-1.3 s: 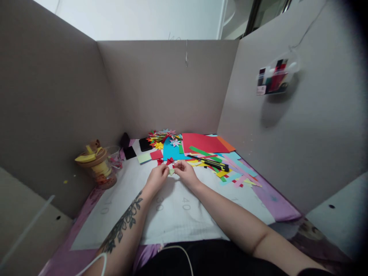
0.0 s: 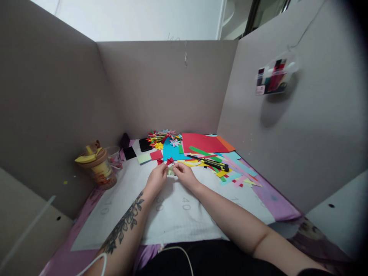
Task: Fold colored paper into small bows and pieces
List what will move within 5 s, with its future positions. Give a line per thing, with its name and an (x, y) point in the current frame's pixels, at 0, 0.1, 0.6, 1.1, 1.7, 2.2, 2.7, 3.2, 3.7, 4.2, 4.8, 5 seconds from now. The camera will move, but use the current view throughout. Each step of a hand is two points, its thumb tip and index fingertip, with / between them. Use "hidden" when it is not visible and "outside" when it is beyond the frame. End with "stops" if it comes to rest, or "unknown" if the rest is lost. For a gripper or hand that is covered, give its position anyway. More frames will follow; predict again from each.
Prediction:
left hand: (167, 169)/(169, 172) (166, 168)/(169, 169) (165, 169)/(170, 169) (171, 172)/(174, 169) (166, 168)/(167, 170) (168, 169)/(169, 170) (168, 169)/(170, 171) (169, 170)/(172, 170) (171, 167)/(171, 169) (173, 168)/(172, 171) (174, 171)/(172, 171) (174, 171)/(173, 172)

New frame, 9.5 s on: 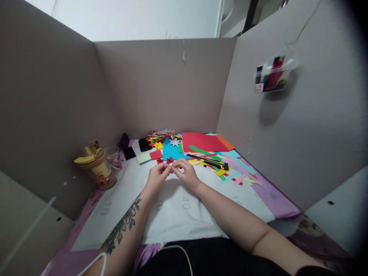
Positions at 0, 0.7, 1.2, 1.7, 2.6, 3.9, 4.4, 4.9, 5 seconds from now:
small folded pale green paper piece: (172, 169) (172, 168) (173, 168) (174, 168) (170, 167) (185, 160) (183, 169) stops
left hand: (172, 168)/(172, 170) (171, 168)/(172, 170) (172, 170)/(171, 171) (174, 171)/(173, 170) (165, 164)/(165, 168) (166, 167)/(165, 164) unknown
right hand: (173, 168)/(173, 169) (175, 167)/(176, 167) (175, 169)/(176, 168) (175, 168)/(177, 166) (175, 167)/(178, 165) (186, 159)/(189, 158) (184, 168)/(183, 164) stops

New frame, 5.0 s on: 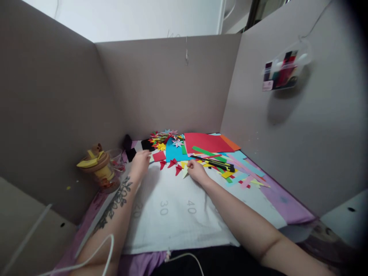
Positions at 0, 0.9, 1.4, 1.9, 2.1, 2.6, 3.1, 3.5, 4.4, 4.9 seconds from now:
pale green paper square: (148, 159) (149, 158) (150, 157) (149, 158) (149, 158) (154, 149) (156, 159) (169, 165) (177, 170) (176, 171)
pale green paper square: hidden hidden hidden hidden hidden (154, 149) (156, 159) (168, 165) (176, 170) (177, 171)
left hand: (151, 158)/(153, 157) (149, 163)/(146, 164) (149, 162)/(146, 164) (148, 164)/(147, 162) (148, 162)/(147, 164) (149, 153)/(148, 151) (154, 163)/(150, 160) (164, 168)/(162, 166) (175, 172)/(173, 173) (172, 171)/(173, 169)
right hand: (191, 170)/(188, 168) (187, 170)/(185, 170) (186, 170)/(184, 171) (186, 170)/(184, 171) (185, 170)/(184, 171) (186, 169)/(186, 169) (189, 168)/(186, 170) (188, 162)/(184, 159) (175, 177)/(175, 161) (183, 167)/(182, 164)

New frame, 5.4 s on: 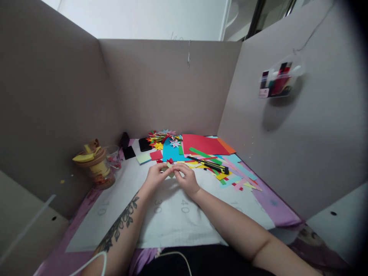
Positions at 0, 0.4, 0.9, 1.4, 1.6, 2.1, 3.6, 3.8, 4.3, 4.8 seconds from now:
pale green paper square: (171, 171) (171, 171) (170, 169) (167, 168) (163, 174) (167, 170) (175, 183) (176, 183) (173, 180) (172, 181)
pale green paper square: (172, 171) (172, 171) (175, 167) (200, 158) stops
left hand: (173, 169)/(172, 171) (172, 170)/(172, 172) (170, 168)/(169, 170) (162, 170)/(161, 163) (157, 173)/(160, 162) (163, 174)/(165, 165) (173, 182)/(170, 180) (175, 181)/(171, 179) (171, 181)/(172, 179) (169, 184)/(172, 183)
right hand: (176, 170)/(171, 170) (177, 170)/(172, 170) (180, 166)/(179, 162) (204, 157)/(205, 150) (192, 163)/(186, 155) (175, 173)/(174, 172) (176, 181)/(170, 181) (175, 180)/(170, 180) (176, 180)/(168, 177) (176, 183)/(170, 184)

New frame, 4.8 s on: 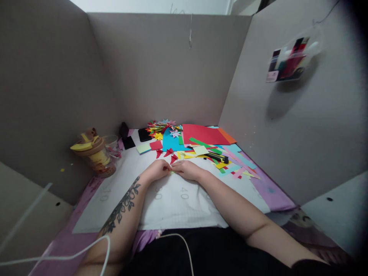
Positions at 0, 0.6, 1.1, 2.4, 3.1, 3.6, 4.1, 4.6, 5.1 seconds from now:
right hand: (175, 172)/(169, 173) (175, 171)/(171, 174) (175, 171)/(173, 175) (179, 169)/(173, 172) (176, 173)/(169, 174) (180, 170)/(177, 170) (174, 175)/(167, 175) (181, 167)/(178, 168) (182, 162)/(175, 161)

